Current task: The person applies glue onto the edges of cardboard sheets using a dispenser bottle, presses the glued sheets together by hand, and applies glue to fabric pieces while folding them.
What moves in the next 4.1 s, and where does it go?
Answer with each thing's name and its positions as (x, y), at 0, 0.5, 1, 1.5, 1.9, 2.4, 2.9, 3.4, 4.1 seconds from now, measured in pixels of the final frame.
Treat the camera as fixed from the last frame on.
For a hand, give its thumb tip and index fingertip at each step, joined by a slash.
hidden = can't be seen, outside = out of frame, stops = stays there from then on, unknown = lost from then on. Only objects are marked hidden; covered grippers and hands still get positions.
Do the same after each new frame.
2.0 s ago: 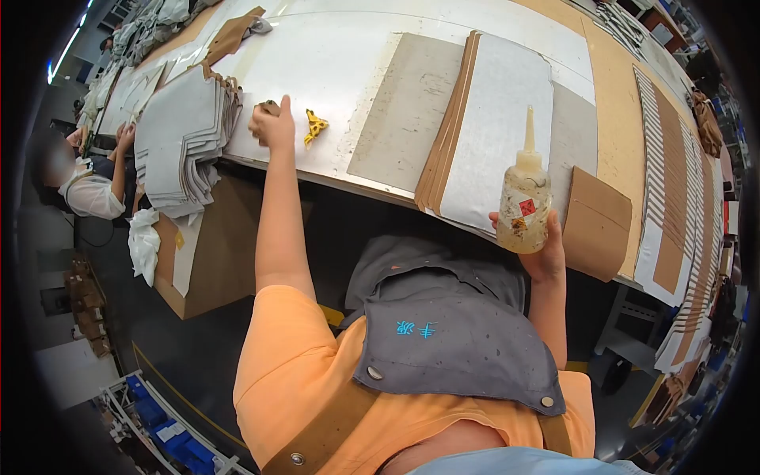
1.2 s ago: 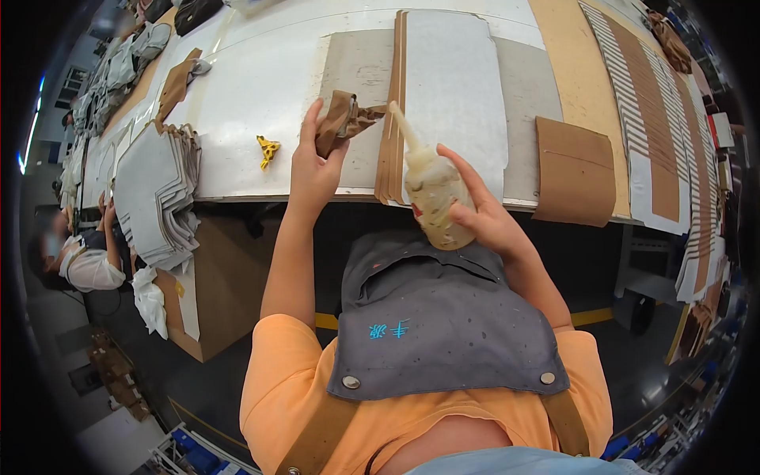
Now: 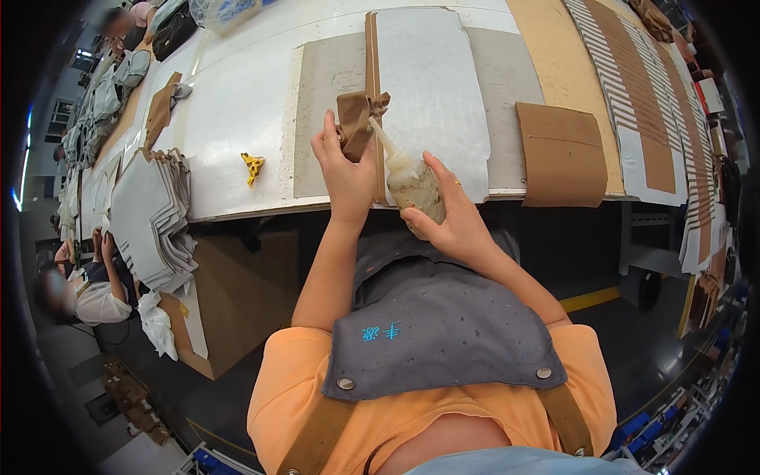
translucent glue bottle: (413, 190) (413, 195) (429, 185) (456, 187) (527, 146) (455, 200) (455, 201) (461, 203) (466, 176)
crumpled brown rag: (357, 122) (361, 117) (364, 111) (358, 125) (352, 130) (364, 132) (364, 135) (365, 139) (383, 151)
left hand: (369, 142)/(332, 112) (374, 140)/(348, 105) (363, 133)/(346, 100) (329, 139)/(342, 113) (323, 140)/(338, 117) (338, 141)/(341, 122) (346, 147)/(343, 121) (353, 158)/(351, 126) (373, 138)/(386, 123)
right hand: (408, 216)/(431, 155) (410, 214)/(430, 159) (429, 216)/(432, 161) (461, 205)/(464, 140) (553, 155)/(532, 110) (457, 215)/(453, 159) (459, 208)/(452, 168) (465, 206)/(452, 170) (471, 206)/(466, 142)

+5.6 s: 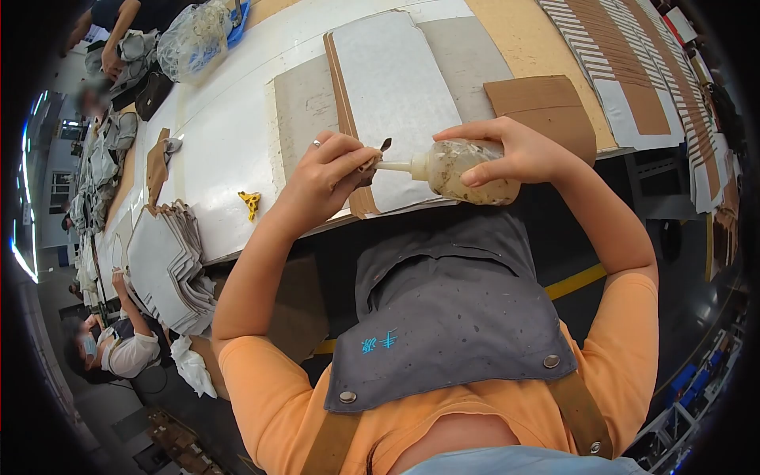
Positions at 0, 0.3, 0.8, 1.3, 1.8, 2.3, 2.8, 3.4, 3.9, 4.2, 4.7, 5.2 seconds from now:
translucent glue bottle: (465, 171) (472, 184) (566, 84) (462, 137) (458, 148) (494, 138) (507, 145) (462, 179) (443, 189) (442, 190) (477, 169) (482, 152)
crumpled brown rag: (368, 169) (373, 169) (327, 180) (317, 149) (326, 147) (331, 144) (350, 142) (351, 137) (352, 143) (351, 145) (240, 154) (242, 160)
left hand: (364, 175)/(375, 156) (364, 185)/(376, 168) (321, 196)/(330, 181) (300, 151)/(287, 131) (306, 146)/(297, 125) (310, 148)/(303, 126) (326, 142)/(320, 119) (330, 144)/(323, 118) (331, 149)/(324, 121) (330, 152)/(325, 124) (225, 165)/(215, 152) (230, 159)/(221, 154)
right hand: (468, 181)/(441, 143) (478, 181)/(444, 160) (587, 81)/(539, 72) (470, 156)/(459, 100) (472, 159)/(457, 105) (531, 132)/(472, 104) (544, 121)/(470, 109) (485, 177)/(439, 143) (451, 190)/(424, 151) (449, 190)/(424, 153) (487, 171)/(463, 137) (497, 151)/(475, 112)

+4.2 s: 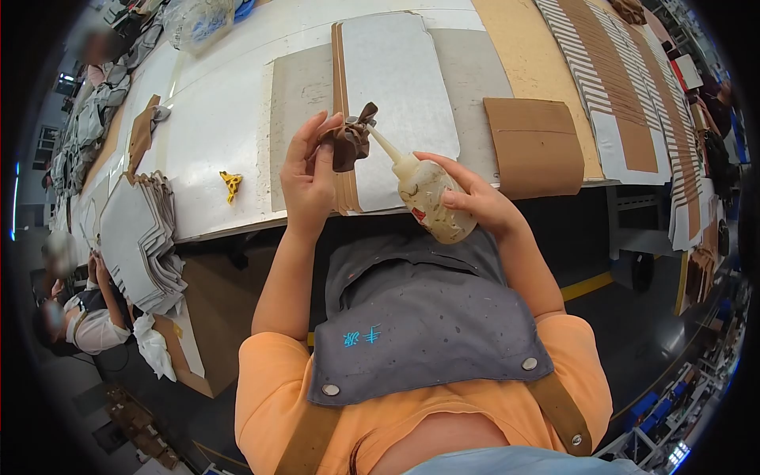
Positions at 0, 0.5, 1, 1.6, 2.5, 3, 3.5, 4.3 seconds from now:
translucent glue bottle: (433, 197) (470, 182) (478, 165) (475, 165) (475, 162) (486, 157) (394, 69) (211, 47)
crumpled brown rag: (349, 139) (231, 132) (229, 139) (241, 139) stops
yellow black-spotted scrap: (230, 184) (230, 184) (230, 184) (230, 184) (239, 179) (259, 173) stops
left hand: (326, 143)/(325, 114) (213, 141)/(205, 126) (217, 136)/(208, 130) (208, 166)/(201, 163) (229, 176)/(235, 171) (223, 196)/(210, 191) (210, 156)/(197, 149) (128, 158)/(126, 172)
right hand: (442, 199)/(419, 158) (481, 185)/(459, 148) (494, 167)/(475, 125) (490, 168)/(471, 130) (490, 163)/(471, 128) (501, 155)/(485, 122) (400, 48)/(391, 47) (195, 35)/(227, 33)

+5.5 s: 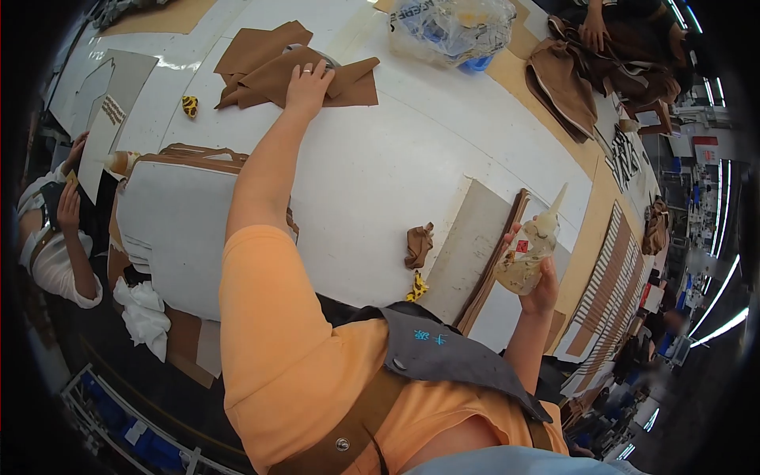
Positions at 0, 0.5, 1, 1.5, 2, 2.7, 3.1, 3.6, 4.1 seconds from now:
translucent glue bottle: (527, 253) (500, 264) (484, 303) (481, 314) (467, 261) (462, 247) (468, 272) (483, 288) (487, 298)
single brown fabric piece: (350, 83) (418, 112) (463, 222) (463, 274) (431, 197) (439, 180) (439, 203) (468, 222) (476, 235)
bunch of brown fabric pieces: (264, 65) (264, 65) (264, 65) (264, 65) (268, 60) (257, 52) (251, 44) (273, 65) (299, 47)
small grey cloth: (321, 81) (321, 81) (321, 81) (321, 81) (321, 81) (321, 81) (334, 86) (366, 98) (440, 147)
left hand: (321, 83)/(326, 69) (388, 89)/(408, 83) (432, 200)/(462, 195) (447, 280)/(455, 261) (280, 90)/(269, 65) (242, 52)/(231, 61) (245, 22)/(230, 31) outside/(245, 16) outside
right hand: (547, 261)/(534, 222) (500, 277)/(515, 227) (476, 320)/(496, 261) (474, 326)/(482, 271) (460, 272)/(470, 229) (459, 259)/(465, 216) (464, 284)/(470, 237) (480, 300)/(488, 252) (484, 314)/(491, 263)

